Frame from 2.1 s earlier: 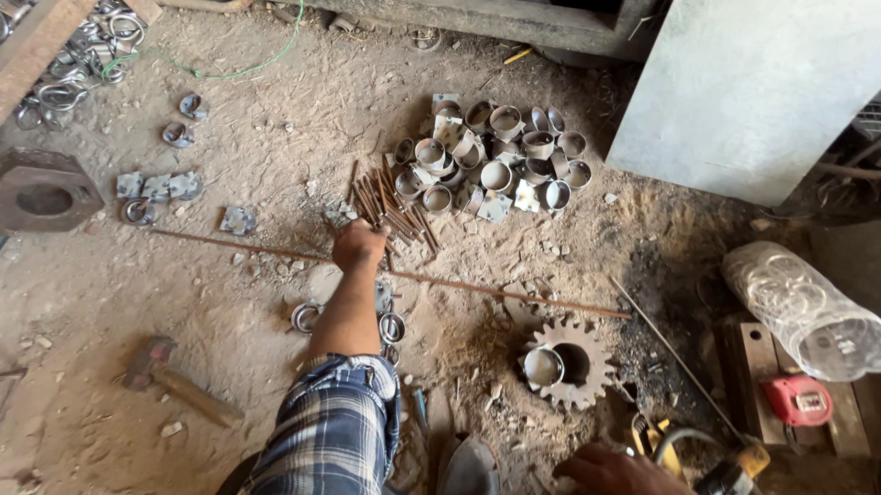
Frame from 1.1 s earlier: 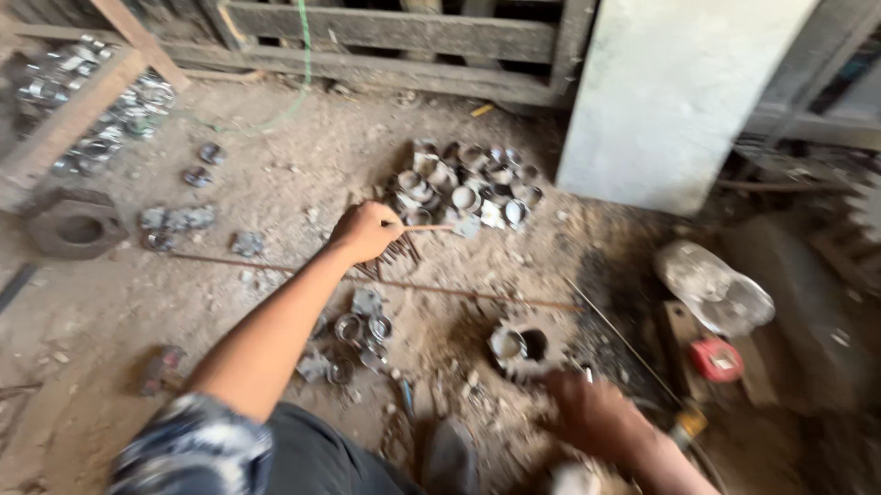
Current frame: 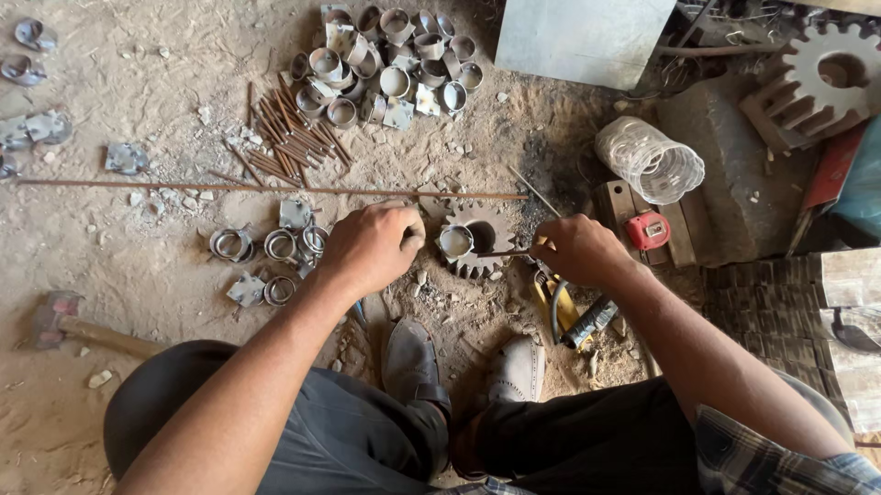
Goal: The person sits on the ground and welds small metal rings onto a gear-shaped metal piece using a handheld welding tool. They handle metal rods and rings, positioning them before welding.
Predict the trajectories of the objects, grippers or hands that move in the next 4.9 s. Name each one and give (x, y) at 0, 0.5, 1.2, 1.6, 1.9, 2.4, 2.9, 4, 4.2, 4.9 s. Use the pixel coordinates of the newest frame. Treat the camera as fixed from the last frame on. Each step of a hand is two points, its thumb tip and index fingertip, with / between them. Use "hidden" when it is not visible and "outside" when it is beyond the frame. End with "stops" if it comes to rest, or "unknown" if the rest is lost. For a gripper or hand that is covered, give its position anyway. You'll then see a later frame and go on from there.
short rusty metal rod: (507, 253) (540, 262) (519, 258) (587, 171) (547, 208) (555, 201) (572, 191) (534, 188) stops
left hand: (414, 241)/(414, 239) (418, 245)/(417, 226) (429, 277)/(417, 277) (435, 293)/(431, 270) (429, 295)/(426, 272) (427, 295)/(426, 270) (426, 294)/(425, 269) (428, 293)/(421, 270) (428, 292)/(423, 268) (424, 289)/(428, 266)
right hand: (534, 252)/(539, 246) (546, 252)/(550, 257) (545, 260)/(542, 264) (587, 212)/(555, 196) (537, 225)/(522, 237) (552, 209)/(538, 215) (556, 199)/(545, 213) (536, 229)/(538, 216) (536, 232)/(536, 212) (535, 223)/(532, 204)

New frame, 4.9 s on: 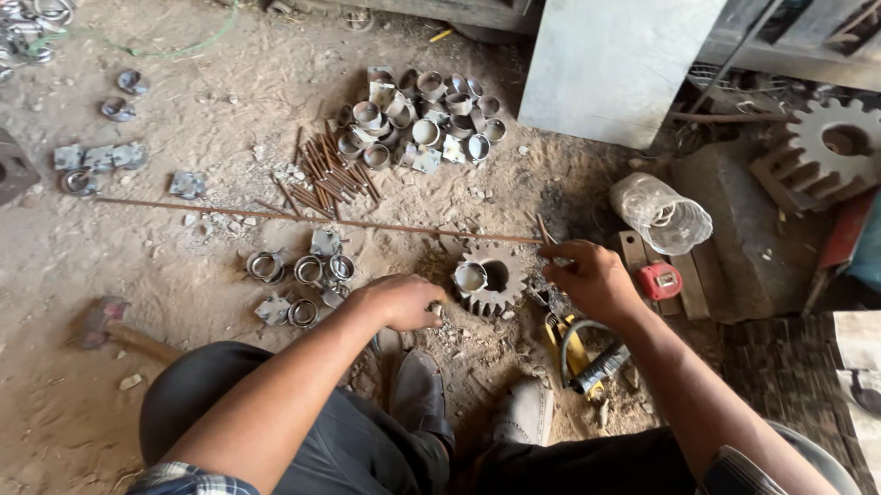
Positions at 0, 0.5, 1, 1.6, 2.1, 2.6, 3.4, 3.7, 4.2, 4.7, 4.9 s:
short rusty metal rod: (545, 234) (523, 265) (502, 297) (497, 310) (502, 310) (513, 253) (518, 273) (517, 306) (517, 358) hidden hidden
thin shiny metal ring: hidden hidden hidden hidden hidden (553, 261) (519, 284) (487, 249) (482, 233) (484, 221) (483, 220)
left hand: (439, 326)/(445, 305) (460, 302)/(476, 248) (472, 290)/(469, 286) (474, 296)/(469, 293) (475, 298)/(461, 302) (498, 254)/(497, 257) (507, 273)/(503, 284) (478, 247)/(484, 255) (479, 228)/(481, 237) (480, 215)/(483, 225) (479, 214)/(483, 225)
right hand: (546, 271)/(544, 253) (518, 296)/(506, 275) (558, 281)/(546, 273) (622, 238)/(658, 227) (622, 245)/(653, 227) (572, 263)/(559, 247) (540, 283)/(535, 264) (538, 269)/(536, 255) (522, 338)/(520, 330) (516, 362)/(505, 360) (519, 362)/(500, 357)

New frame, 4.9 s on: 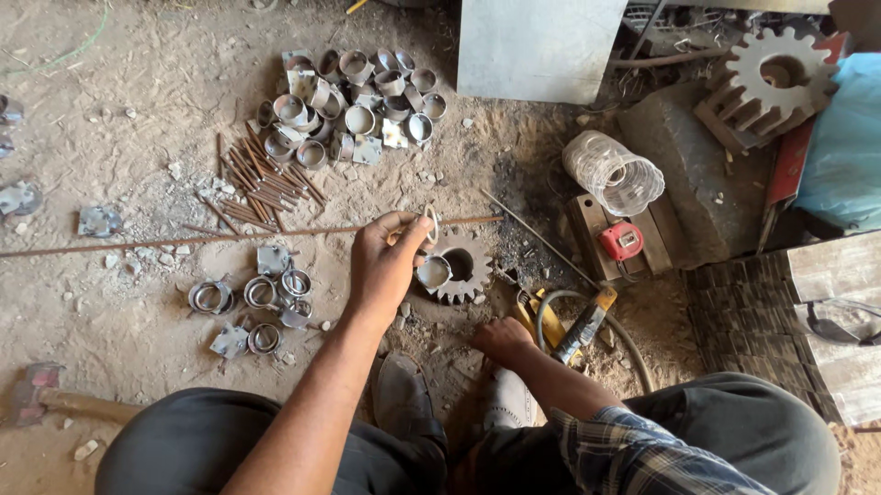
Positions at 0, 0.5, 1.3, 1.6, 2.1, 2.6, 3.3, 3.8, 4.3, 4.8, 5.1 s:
short rusty metal rod: hidden hidden hidden hidden (476, 262) (477, 263) (483, 264) (487, 263) (495, 225) (488, 240) (485, 243)
steel pipe sleeve with square plate: (434, 272) (434, 272) (434, 272) (434, 272) (434, 272) (433, 272) (433, 272) (431, 260) (433, 214) stops
thin shiny metal ring: (432, 226) (430, 232) (424, 235) (425, 238) (445, 253) (455, 259) (433, 269) (429, 258) (422, 211) (431, 218) (430, 215)
left hand: (426, 221)/(432, 230) (424, 228)/(429, 233) (419, 230)/(425, 237) (423, 231)/(425, 236) (432, 256)/(436, 253) (450, 263)/(452, 268) (437, 276)/(431, 277) (445, 273)/(438, 271) (430, 240)/(423, 230) (440, 247)/(427, 233) (435, 247)/(425, 230)
right hand: (490, 347)/(470, 345) (488, 348)/(458, 342) (484, 349)/(481, 350) (479, 354)/(473, 349) (494, 254)/(505, 211) (490, 269)/(477, 262) (499, 273)/(497, 271) (505, 273)/(500, 267) (523, 242)/(520, 230) (519, 260)/(514, 245) (512, 264)/(506, 254)

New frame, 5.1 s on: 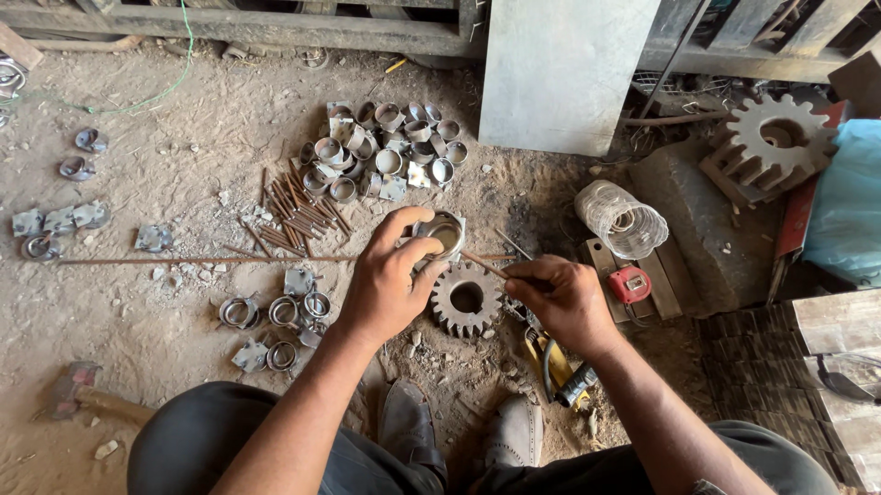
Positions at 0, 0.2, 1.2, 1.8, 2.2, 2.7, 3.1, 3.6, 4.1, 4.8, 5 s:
short rusty metal rod: (487, 267) (484, 270) (468, 278) (463, 277) (465, 279) (465, 278) (466, 280) (473, 278) stops
steel pipe sleeve with square plate: (440, 237) (441, 239) (433, 238) (438, 245) (440, 246) (436, 243) (437, 247) (439, 240) (433, 248) (432, 254) (430, 255)
thin shiny metal ring: (439, 238) (439, 242) (433, 240) (438, 250) (440, 250) (436, 245) (436, 251) (438, 241) (433, 249) (433, 257) (431, 259)
left hand: (443, 266)/(434, 250) (444, 268)/(433, 254) (443, 266)/(423, 234) (444, 272)/(419, 206) (445, 273)/(423, 209) (446, 269)/(418, 204) (452, 271)/(426, 225) (448, 265)/(425, 212) (447, 276)/(426, 210) (446, 284)/(425, 221) (447, 283)/(422, 228)
right hand: (510, 287)/(506, 278) (505, 289)/(495, 285) (486, 304)/(472, 299) (482, 303)/(471, 297) (483, 299)/(471, 306) (479, 301)/(470, 309) (485, 300)/(473, 307) (490, 296)/(477, 309) (488, 296)/(485, 294) (494, 293)/(492, 292) (499, 294)/(498, 285)

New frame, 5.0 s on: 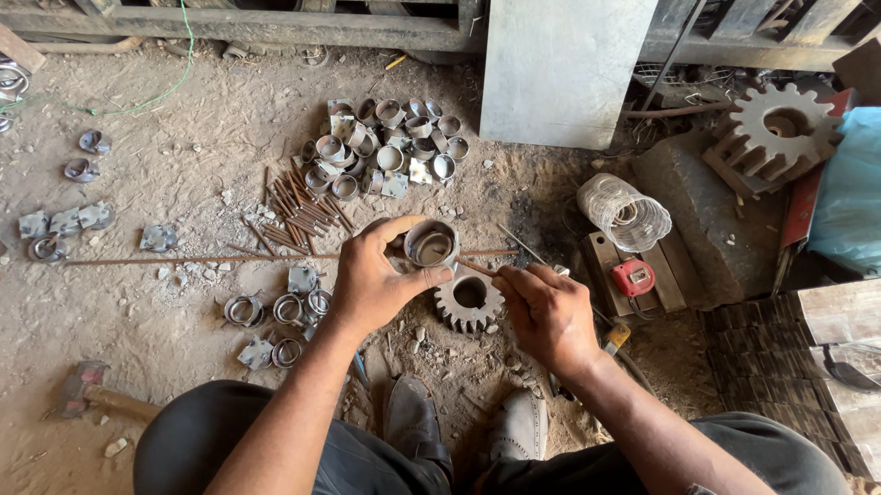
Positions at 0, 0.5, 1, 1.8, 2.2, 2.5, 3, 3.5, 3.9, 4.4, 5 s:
short rusty metal rod: (479, 269) (480, 268) (473, 279) (516, 264) (502, 271) (491, 277) (471, 287) (446, 303) (437, 318) stops
steel pipe sleeve with square plate: (431, 245) (437, 243) (438, 253) (445, 282) (447, 278) (453, 277) (442, 254) (421, 283) (418, 297) (419, 300) (412, 294)
thin shiny metal ring: (432, 249) (438, 245) (438, 254) hidden hidden hidden (442, 254) (421, 283) (418, 297) (419, 300) (412, 294)
left hand: (448, 273)/(423, 218) (449, 273)/(430, 210) (441, 258)/(446, 227) (438, 283)/(464, 269) (445, 281)/(463, 276) (453, 280)/(460, 283) (442, 232)/(442, 208) (369, 230)/(417, 243) (348, 238)/(397, 254) (348, 244)/(395, 263) (355, 234)/(386, 256)
right hand: (501, 283)/(500, 275) (495, 283)/(489, 285) (486, 291)/(475, 291) (515, 256)/(511, 238) (505, 263)/(496, 250) (503, 267)/(493, 257) (486, 283)/(471, 296) (468, 312)/(452, 307) (449, 324)/(447, 339) (453, 333)/(445, 355) (448, 327)/(443, 342)

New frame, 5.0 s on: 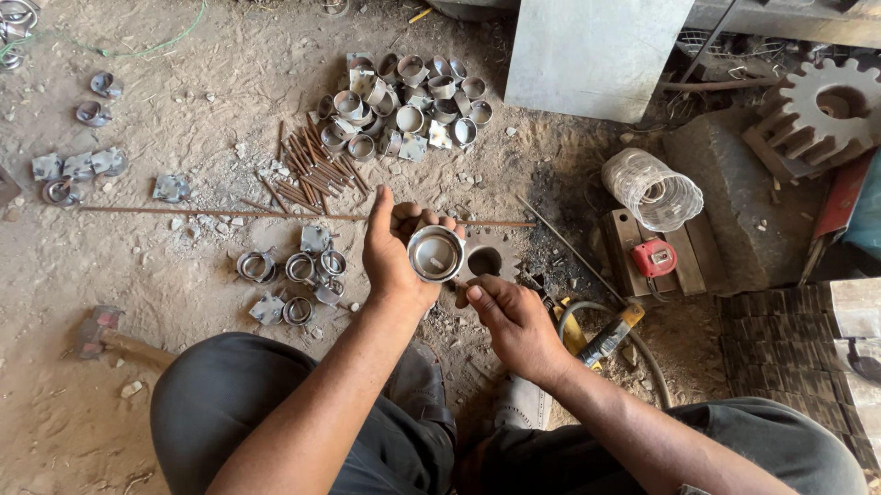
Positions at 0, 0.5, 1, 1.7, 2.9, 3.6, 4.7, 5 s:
short rusty metal rod: (454, 279) (453, 280) (456, 281) (452, 274) (484, 261) (484, 294) hidden hidden
steel pipe sleeve with square plate: (435, 254) (437, 253) (439, 258) (436, 251) (475, 222) (494, 249) (538, 238) (542, 215)
thin shiny metal ring: (435, 254) (437, 253) (439, 258) (435, 251) (473, 228) (494, 250) (538, 238) (542, 215)
left hand: (379, 189)/(410, 214) (396, 200)/(413, 216) (406, 199)/(419, 215) (406, 183)/(419, 199) (478, 229)/(468, 197) (512, 250)/(486, 204) (488, 205)/(461, 162) (492, 204)/(469, 164)
right hand: (470, 290)/(464, 305) (472, 294)/(471, 284) (470, 296)/(452, 312) (467, 287)/(450, 303) (511, 252)/(510, 214) (486, 276)/(482, 229) (522, 237)/(538, 211) (529, 218)/(540, 198)

